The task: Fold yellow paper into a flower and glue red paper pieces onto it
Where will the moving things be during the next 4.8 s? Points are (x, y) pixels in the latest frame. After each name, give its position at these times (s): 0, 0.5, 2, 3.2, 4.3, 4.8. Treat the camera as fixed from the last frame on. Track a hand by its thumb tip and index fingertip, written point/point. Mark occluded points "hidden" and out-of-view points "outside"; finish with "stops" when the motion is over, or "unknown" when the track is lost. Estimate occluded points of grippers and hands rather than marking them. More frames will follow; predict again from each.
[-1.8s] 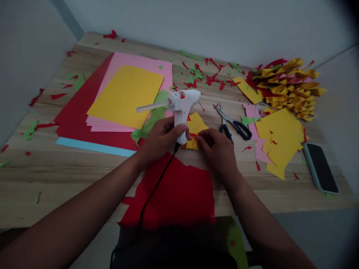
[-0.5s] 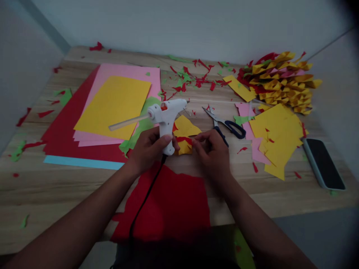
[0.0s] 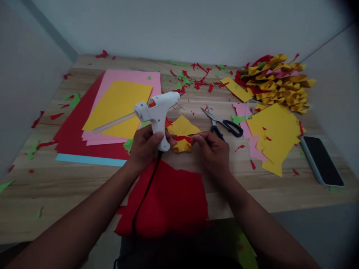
white hot glue gun: (159, 114) (125, 105) outside stops
dark-handled scissors: (220, 124) (220, 124) (220, 124) (257, 171) (236, 253) (238, 256)
ragged red paper sheet: (165, 200) (165, 200) (165, 200) (155, 195) (163, 195) (167, 193)
left hand: (164, 132)/(169, 137) (136, 135)/(143, 142) outside (189, 204)/(191, 184) (201, 214)/(198, 183) (203, 212)/(197, 179)
right hand: (197, 136)/(193, 140) (208, 132)/(204, 150) (187, 153)/(187, 156) (266, 199)/(254, 158) outside/(225, 236) outside/(223, 233)

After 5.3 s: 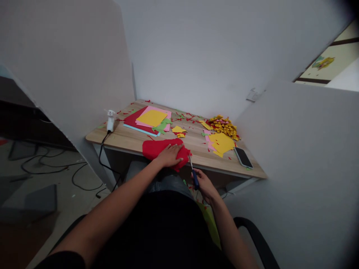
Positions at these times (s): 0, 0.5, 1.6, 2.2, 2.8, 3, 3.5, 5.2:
dark-handled scissors: (194, 174) (193, 177) hidden (189, 168) (189, 169) (190, 168) (191, 168) hidden
left hand: (182, 159)/(183, 146) (182, 160)/(182, 146) (181, 160)/(182, 145) (181, 160)/(183, 145) (180, 163)/(183, 147) (180, 164)/(183, 147) stops

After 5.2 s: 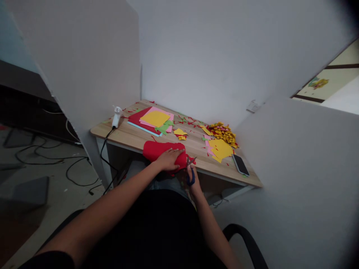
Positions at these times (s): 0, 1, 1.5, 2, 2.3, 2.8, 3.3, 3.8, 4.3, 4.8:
dark-handled scissors: hidden (189, 176) (186, 172) (186, 172) (186, 171) (190, 151) (190, 141) (187, 130) (187, 135) (190, 131)
ragged red paper sheet: (165, 153) (166, 156) (165, 155) (165, 155) (161, 154) (158, 140) (139, 63) (145, 128) stops
left hand: (178, 167)/(183, 151) (183, 163)/(184, 152) (182, 161)/(183, 151) (181, 162)/(183, 152) (178, 158)/(180, 150) (168, 128)/(167, 128) (149, 71)/(150, 69) (178, 122)/(180, 118) (178, 119)/(179, 125) (176, 118)/(180, 124)

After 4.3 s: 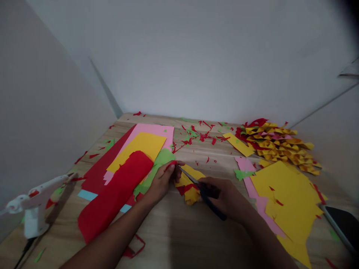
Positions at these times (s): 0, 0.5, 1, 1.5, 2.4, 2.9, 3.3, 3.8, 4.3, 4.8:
dark-handled scissors: (203, 190) (209, 186) (199, 180) (194, 182) (194, 184) (209, 177) (200, 180) (202, 181) (196, 186) (197, 186)
small red paper piece: (172, 164) (170, 169) (167, 168) (176, 167) (177, 167) (178, 166) (180, 169) (179, 168) stops
left hand: (177, 164)/(184, 166) (173, 161)/(184, 165) (170, 167)/(183, 162) (177, 170)/(188, 161) (180, 174)/(190, 169) (181, 170)/(178, 174) (181, 169)/(184, 169) (180, 168)/(180, 165) (181, 173)/(176, 161) (178, 167)/(174, 160)
right hand: (203, 198)/(196, 185) (205, 191)/(202, 174) (196, 188)/(199, 170) (193, 192)/(194, 173) (196, 193)/(191, 176) (202, 184)/(209, 168) (198, 187)/(201, 172) (196, 191)/(202, 172) (194, 195)/(194, 177) (196, 194)/(192, 178)

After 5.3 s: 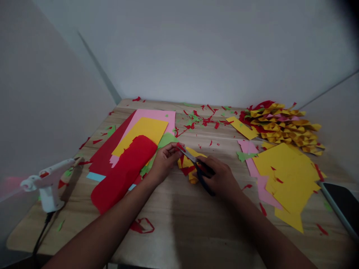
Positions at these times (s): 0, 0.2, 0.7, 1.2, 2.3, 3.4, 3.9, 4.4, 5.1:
dark-handled scissors: (199, 166) (199, 165) (199, 165) (218, 154) (221, 146) (218, 151) (223, 153) stops
small red paper piece: (180, 147) (181, 146) (184, 148) (181, 153) (185, 152) (183, 147) (191, 157) (194, 167) (186, 155)
left hand: (184, 152)/(182, 148) (184, 150)/(181, 152) (185, 152)/(183, 152) (184, 149)/(179, 149) (185, 151)/(179, 152) (181, 150)/(179, 147) (187, 159)/(189, 160) (188, 165)/(190, 163) (183, 152)/(183, 150)
right hand: (198, 173)/(195, 160) (196, 173)/(197, 159) (194, 175)/(196, 159) (211, 155)/(215, 149) (222, 153)/(222, 142) (223, 154)/(219, 148) (211, 158)/(207, 156) (198, 169)/(198, 169) (197, 170)/(191, 168)

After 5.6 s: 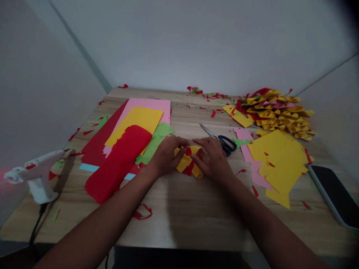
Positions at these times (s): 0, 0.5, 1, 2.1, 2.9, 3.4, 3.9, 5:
white hot glue gun: (36, 174) (36, 174) (36, 174) (36, 174) (36, 174) (40, 176) (24, 151) (218, 173)
folded yellow paper flower: (190, 161) (189, 160) (189, 161) (192, 161) (186, 170) (186, 170) (186, 170) (190, 164)
small red paper piece: (188, 152) (186, 155) (187, 157) (189, 162) (170, 176) (170, 176) (170, 176) (187, 158)
left hand: (185, 148)/(187, 146) (180, 150)/(184, 147) (179, 152)/(183, 149) (187, 162)/(189, 163) (187, 164)/(192, 163) (189, 153)/(189, 151) (187, 246)/(201, 244) (186, 154)/(188, 153)
right hand: (193, 154)/(192, 146) (191, 159)/(193, 160) (190, 165)/(190, 157) (199, 160)/(193, 161) (53, 202)/(75, 180) (30, 201)/(55, 171) (20, 177)/(29, 179) (208, 179)/(212, 177)

